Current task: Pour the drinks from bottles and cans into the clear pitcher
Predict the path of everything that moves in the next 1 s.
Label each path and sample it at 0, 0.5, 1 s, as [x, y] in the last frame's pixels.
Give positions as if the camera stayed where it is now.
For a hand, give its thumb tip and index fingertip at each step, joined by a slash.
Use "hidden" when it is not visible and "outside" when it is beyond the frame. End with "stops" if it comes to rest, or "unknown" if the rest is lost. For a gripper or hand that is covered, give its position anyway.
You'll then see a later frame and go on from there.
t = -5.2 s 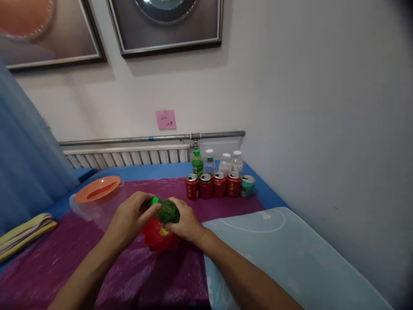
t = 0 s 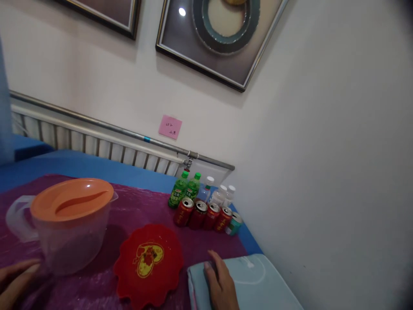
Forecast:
right hand: [208, 262]/[206, 252] [279, 258]/[231, 252] [253, 237]/[219, 244]

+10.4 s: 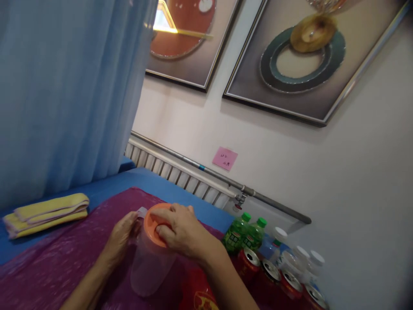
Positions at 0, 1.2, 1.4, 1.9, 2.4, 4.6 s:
clear plastic pitcher: [152, 263] [152, 266] [155, 261] [154, 269] [152, 258] [194, 230]
orange pitcher lid: [159, 226] [161, 232] [163, 227] [164, 229] [176, 233] outside
right hand: [160, 228]/[148, 216] [170, 229]/[154, 225] [172, 227]/[155, 225] [176, 229]/[159, 224] [176, 233]/[181, 240] outside

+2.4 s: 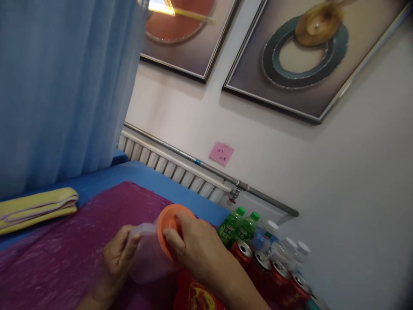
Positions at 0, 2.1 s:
clear plastic pitcher: [148, 256] [192, 227]
orange pitcher lid: [173, 230] outside
left hand: [138, 235]/[138, 241] [162, 190]/[164, 201]
right hand: [174, 231]/[179, 237] outside

